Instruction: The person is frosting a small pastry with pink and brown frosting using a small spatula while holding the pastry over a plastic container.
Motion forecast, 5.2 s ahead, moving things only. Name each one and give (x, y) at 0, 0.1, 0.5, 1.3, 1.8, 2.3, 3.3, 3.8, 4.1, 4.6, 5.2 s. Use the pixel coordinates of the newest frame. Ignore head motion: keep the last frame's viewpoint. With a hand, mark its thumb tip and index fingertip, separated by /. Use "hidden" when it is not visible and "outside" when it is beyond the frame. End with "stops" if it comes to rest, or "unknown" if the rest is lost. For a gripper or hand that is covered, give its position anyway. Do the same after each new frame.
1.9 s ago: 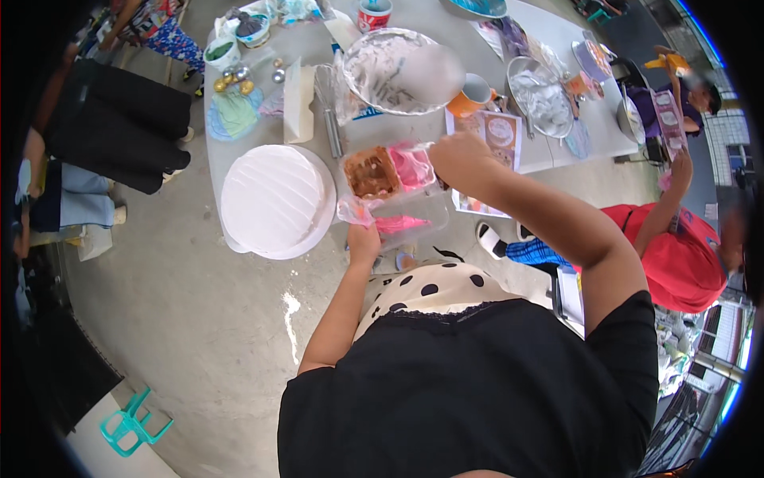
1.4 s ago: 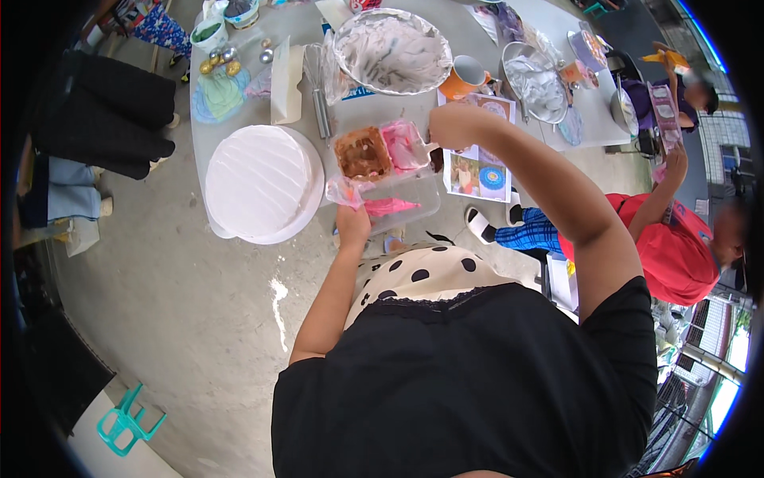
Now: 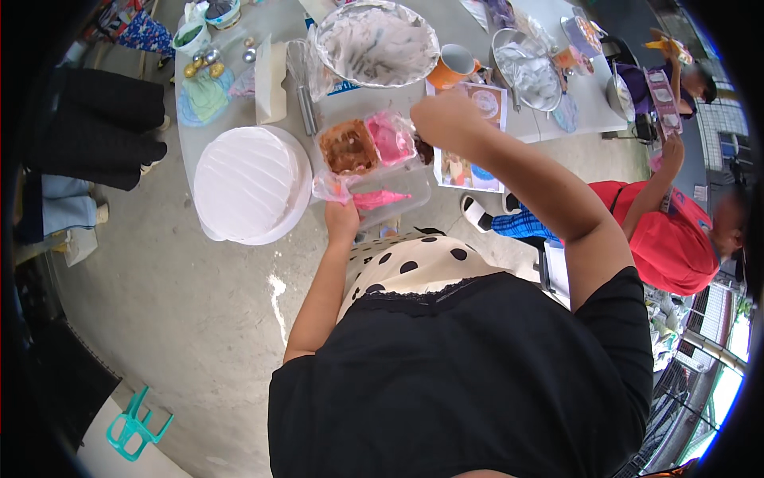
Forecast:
piping bag with pink frosting: (351, 196) (350, 197) (349, 198) (351, 196) (349, 195) (345, 196) (335, 182) (331, 178) (341, 176) (360, 138) (380, 81)
white spatula: (407, 127) (410, 139) (391, 120) (402, 118) (414, 125) (397, 133) (428, 137) (435, 133) (433, 137) (431, 113) (425, 72)
left hand: (347, 190)/(350, 186) (344, 188)/(349, 186) (346, 190)/(347, 186) (347, 191)/(348, 188) (346, 191)/(347, 191) (343, 192)/(342, 188) (331, 185)/(320, 171) (330, 180)/(317, 167) (340, 175)/(323, 158) (384, 142)/(373, 133) (404, 101)/(390, 88)
right hand: (435, 125)/(436, 128) (436, 136)/(437, 138) (426, 129)/(427, 131) (437, 124)/(437, 125) (443, 134)/(442, 133) (432, 144)/(430, 144) (450, 156)/(442, 144) (466, 156)/(452, 140) (464, 163)/(452, 148) (450, 144)/(442, 128) (440, 82)/(435, 65)

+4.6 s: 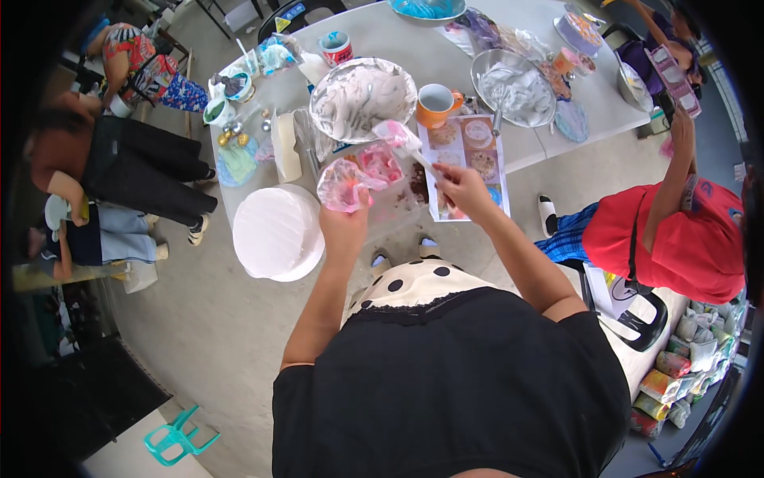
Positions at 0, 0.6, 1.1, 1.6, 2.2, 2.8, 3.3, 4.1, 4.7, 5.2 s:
piping bag with pink frosting: (346, 190) (347, 143) (383, 111) (379, 116) (393, 108) (391, 107) (389, 106) (386, 116) stops
white spatula: (418, 155) (397, 122) hidden hidden (425, 125) (432, 121) (429, 122) stops
left hand: (365, 191)/(357, 184) (368, 156)/(358, 146) (389, 110)/(377, 100) (382, 106)/(371, 109) (394, 106)/(382, 110) (386, 111)/(381, 105) (383, 111)/(380, 105) (379, 122)/(377, 113) (381, 121)/(376, 115) (383, 119)/(374, 102)
right hand: (438, 182)/(432, 167) (411, 128)/(405, 113) (372, 125)/(369, 125) (373, 129)/(366, 131) (383, 135)/(377, 138) (388, 125)/(382, 129) (384, 123)/(377, 126) (379, 128)/(376, 132) (381, 127)/(383, 138) (383, 129)/(385, 141)

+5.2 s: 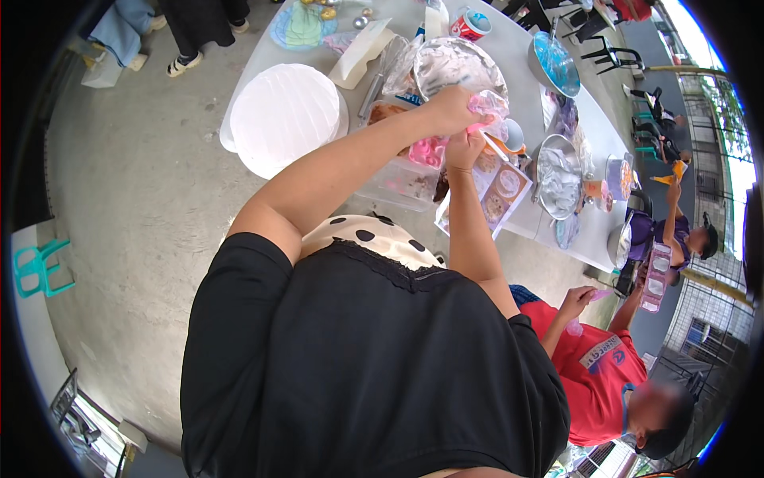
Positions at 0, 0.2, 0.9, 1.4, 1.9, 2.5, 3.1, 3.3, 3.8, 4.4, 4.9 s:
piping bag with pink frosting: (481, 117) (481, 117) (466, 119) (458, 196) (443, 201) (426, 199) (432, 206) (431, 214) (414, 223) (412, 224) (439, 218)
white spatula: (492, 145) (493, 145) (496, 150) (480, 131) stops
left hand: (492, 122)/(491, 101) (489, 117)/(489, 108) (482, 117)/(473, 110) (452, 191)/(468, 189) (435, 214)/(452, 205) (411, 226)/(431, 219) (409, 241)/(430, 228) (405, 232)/(430, 214) (398, 189)/(394, 186) (397, 185)/(398, 171) (426, 163)/(442, 153)
right hand: (463, 120)/(454, 129) (465, 121)/(456, 132) (471, 146)/(472, 136) (464, 178)/(447, 170) (438, 185)/(434, 181) (430, 170)/(432, 172) (437, 167)/(431, 174) (442, 172)/(437, 176) (419, 186)/(419, 192) (424, 181)/(426, 190) (459, 181)/(462, 196)

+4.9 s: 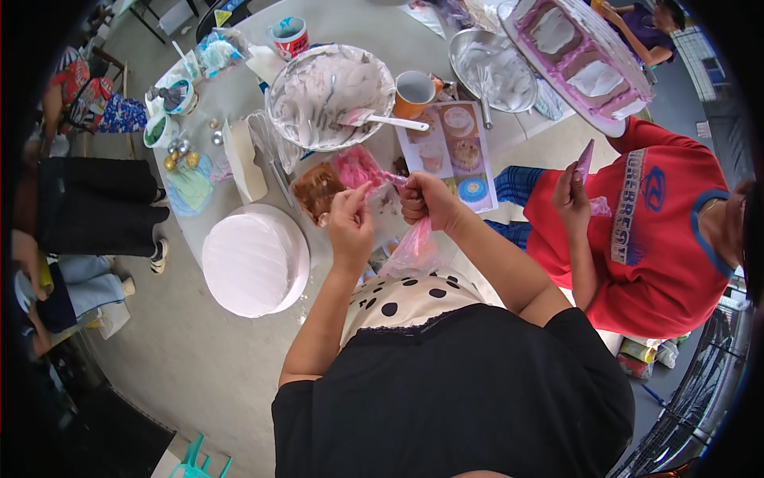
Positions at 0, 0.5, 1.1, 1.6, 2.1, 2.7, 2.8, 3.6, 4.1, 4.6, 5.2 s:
piping bag with pink frosting: (417, 234) (417, 231) (402, 227) (398, 226) (412, 215) (391, 209) (392, 218) (379, 217) (378, 210) (380, 211) (384, 210)
left hand: (367, 204)/(369, 185) (371, 192)/(378, 169) (357, 191)/(361, 175) (358, 195)/(357, 181) (384, 220)/(383, 215) (368, 212)/(370, 206) (366, 207)/(370, 202) (379, 202)/(383, 201) (377, 214)/(379, 216) (381, 217)/(384, 222) (387, 213)/(389, 217)
right hand: (407, 184)/(421, 193) (402, 178)/(419, 188) (388, 176)/(402, 187) (385, 178)/(379, 171) (382, 162)/(389, 181) (381, 181)/(372, 171) (370, 183)/(369, 181) (373, 193)/(365, 196) (370, 179)/(365, 182) (371, 184)/(368, 191) (375, 185)/(369, 191)

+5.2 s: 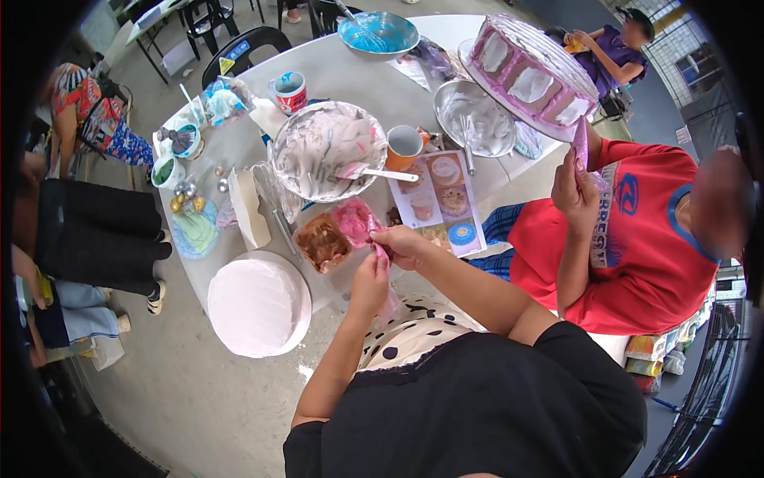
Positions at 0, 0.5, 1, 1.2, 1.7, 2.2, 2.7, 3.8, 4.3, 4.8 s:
piping bag with pink frosting: (381, 256) (378, 256) (379, 256) (379, 254) (371, 252) (376, 256) (379, 243) stops
white spatula: (377, 172) (377, 172) (377, 172) (377, 172) (377, 172) (358, 164) (375, 105) (365, 107) (371, 121) (361, 121)
left hand: (384, 258)/(386, 262) (381, 255)/(384, 259) (380, 256)/(382, 260) (381, 258)/(383, 262) (373, 257)/(376, 261) (377, 246)/(380, 259) (381, 246)/(378, 254) stops
right hand: (371, 233)/(367, 239) (367, 233)/(362, 240) (367, 232)/(365, 238) (367, 233)/(365, 239) (374, 228)/(387, 235) (363, 168)/(367, 158) (379, 81)/(381, 85) (360, 82)/(367, 87) (373, 97)/(376, 104) (354, 97)/(361, 98)

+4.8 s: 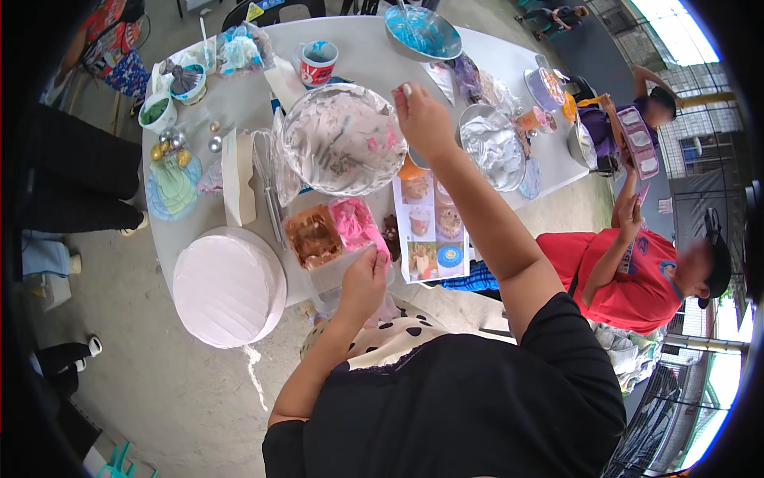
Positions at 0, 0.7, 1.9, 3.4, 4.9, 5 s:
piping bag with pink frosting: (382, 250) (379, 251) (374, 259) (379, 261) (334, 222) (337, 234)
white spatula: (396, 119) (395, 125) (409, 221) (410, 157) (391, 166) (389, 167)
left hand: (384, 254)/(380, 263) (379, 255)/(376, 264) (379, 264)/(372, 271) (379, 264)/(373, 272) (334, 196)/(342, 209) (336, 210)/(344, 222)
right hand: (398, 93)/(404, 96) (409, 99)/(409, 106) (465, 226)/(461, 226) (470, 165)/(460, 164) (407, 174)/(404, 166) (404, 175)/(402, 166)

